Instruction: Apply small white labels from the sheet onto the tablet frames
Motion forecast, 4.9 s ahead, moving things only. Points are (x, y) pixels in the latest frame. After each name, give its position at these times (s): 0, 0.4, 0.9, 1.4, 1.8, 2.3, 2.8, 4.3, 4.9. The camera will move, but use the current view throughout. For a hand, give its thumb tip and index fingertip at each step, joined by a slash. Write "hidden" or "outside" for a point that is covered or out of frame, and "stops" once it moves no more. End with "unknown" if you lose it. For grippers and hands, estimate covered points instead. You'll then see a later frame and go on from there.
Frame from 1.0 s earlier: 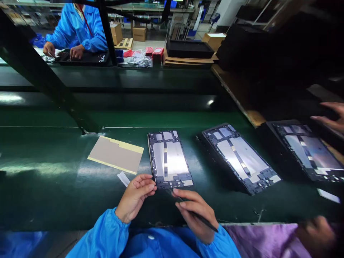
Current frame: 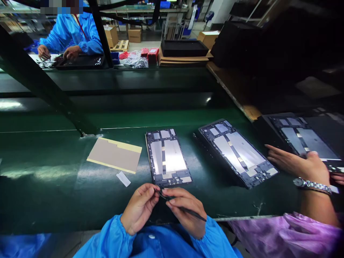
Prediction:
black tweezers: (184, 209) (186, 205) (184, 175) (182, 176) (182, 180) (196, 179) (164, 155) (196, 177) (183, 176)
left hand: (176, 183)/(176, 182) (177, 184)/(178, 180) (188, 182)/(187, 176) (188, 182)/(187, 177) (188, 182)/(187, 178) (185, 181)/(194, 178) (151, 162)/(153, 152) (181, 179)/(186, 172) (191, 179)/(191, 176)
right hand: (192, 198)/(191, 199) (196, 194)/(195, 195) (199, 175)/(197, 175) (199, 177)/(196, 175) (199, 180)/(195, 181) (207, 176)/(205, 176) (172, 147)/(172, 145) (211, 172)/(212, 170) (200, 176)/(198, 174)

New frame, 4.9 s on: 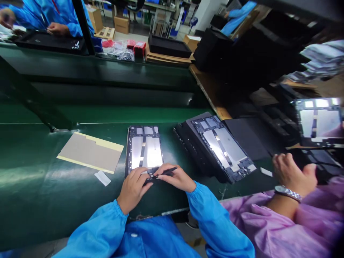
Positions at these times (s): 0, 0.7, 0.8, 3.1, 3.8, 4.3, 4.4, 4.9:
black tweezers: (165, 172) (165, 176) (172, 171) (205, 157) (182, 176) (144, 181) (145, 189) (144, 188)
small white label sheet: (103, 178) (103, 178) (103, 178) (103, 178) (91, 192) (99, 191) (101, 195) (115, 193)
black and silver tablet frame: (223, 147) (223, 147) (223, 147) (181, 156) (145, 175) stops
left hand: (172, 175)/(172, 172) (171, 175)/(173, 172) (171, 175)/(174, 172) (188, 151)/(172, 137) (122, 180)/(129, 169) (126, 176)/(129, 171) (127, 176)/(133, 173) (138, 178)/(139, 178)
right hand: (180, 171)/(179, 170) (181, 174)/(179, 174) (186, 169)/(185, 168) (224, 154)/(217, 154) (191, 158)/(186, 160) (160, 164)/(154, 172) (158, 171)/(155, 182) (154, 179)/(153, 176)

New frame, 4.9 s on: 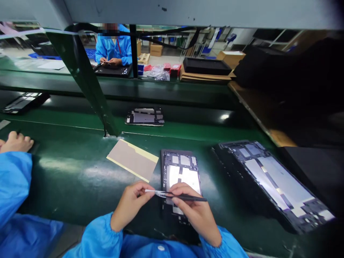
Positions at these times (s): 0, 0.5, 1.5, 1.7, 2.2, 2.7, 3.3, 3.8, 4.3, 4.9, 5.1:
black tweezers: (185, 197) (182, 202) (218, 220) (215, 224) (215, 230) (212, 225) (211, 224) stops
small white label sheet: (157, 193) (158, 199) (140, 182) stops
left hand: (176, 186)/(175, 186) (176, 191)/(177, 196) (170, 193)/(167, 182) (193, 210)/(199, 208) (203, 201)/(202, 200) (206, 199)/(204, 198) (207, 199)/(205, 198) (206, 199)/(205, 199) (206, 199)/(204, 198) (207, 203)/(212, 201) (207, 204)/(212, 201)
right hand: (196, 191)/(194, 188) (192, 196)/(189, 195) (231, 211)/(229, 212) (231, 219)/(231, 218) (227, 219)/(228, 219) (225, 215)/(226, 214) stops

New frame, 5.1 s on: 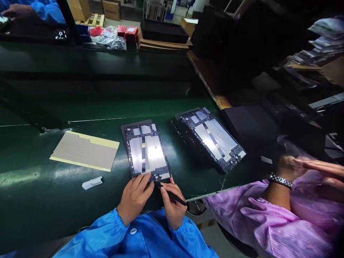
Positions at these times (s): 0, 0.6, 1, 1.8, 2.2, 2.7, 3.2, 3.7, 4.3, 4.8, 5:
black tweezers: (173, 196) (125, 151) (97, 143) (158, 172) (158, 173) (158, 172) (158, 174) (157, 172) (150, 170) (148, 178) (151, 172)
left hand: (169, 181)/(175, 177) (129, 156)/(128, 149) (121, 155)/(118, 146) (166, 184)/(162, 172) (165, 177)/(157, 162) (164, 176)/(157, 162) (164, 177)/(157, 162) (164, 177)/(157, 162) (164, 176)/(157, 161) (165, 176)/(158, 162) (165, 180)/(165, 178)
right hand: (184, 183)/(184, 183) (137, 143)/(138, 141) (111, 132)/(119, 130) (173, 172)/(172, 168) (174, 172)/(174, 171) (173, 173)/(173, 172) (173, 173)/(174, 174) (172, 172)/(172, 172) (167, 173)/(167, 171) (167, 177)/(164, 176) (168, 174)/(166, 170)

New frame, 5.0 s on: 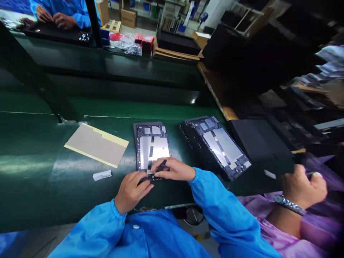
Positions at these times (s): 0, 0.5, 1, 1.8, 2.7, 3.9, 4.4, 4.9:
black tweezers: (160, 168) (152, 142) (110, 136) (178, 166) (173, 171) (167, 148) (162, 106) hidden
black and silver tablet frame: (152, 150) (152, 150) (152, 150) (152, 150) (152, 150) (149, 142) (141, 81) (99, 101)
black and silver tablet frame: (219, 147) (219, 147) (219, 147) (219, 147) (219, 147) (219, 147) (219, 147) (211, 133)
left hand: (172, 178)/(172, 175) (160, 172)/(163, 166) (125, 148)/(124, 142) (175, 175)/(174, 168) (180, 172)/(178, 166) (159, 132)/(154, 123) (171, 83)/(166, 81) (232, 148)/(216, 134)
right hand: (177, 171)/(174, 167) (162, 135)/(164, 135) (125, 125)/(131, 125) (193, 166)/(192, 164) (189, 173)/(185, 171) (183, 143)/(183, 146) (177, 110)/(178, 106) unknown

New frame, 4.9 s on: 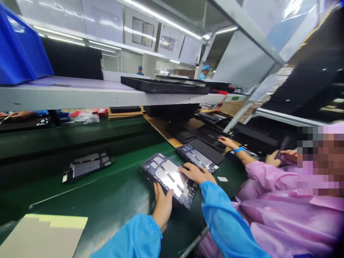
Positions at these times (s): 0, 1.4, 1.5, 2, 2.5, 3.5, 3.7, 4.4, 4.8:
black tweezers: hidden (53, 235) (53, 238) (75, 225) outside (149, 257) (151, 256) (49, 243) (46, 246)
black and silver tablet frame: (169, 178) (114, 250) stops
left hand: (192, 184)/(180, 175) (79, 241)/(76, 223) (79, 241)/(76, 222) (74, 242)/(73, 225) outside/(149, 248) outside/(147, 255) outside (83, 245)/(79, 233) (83, 246)/(78, 234)

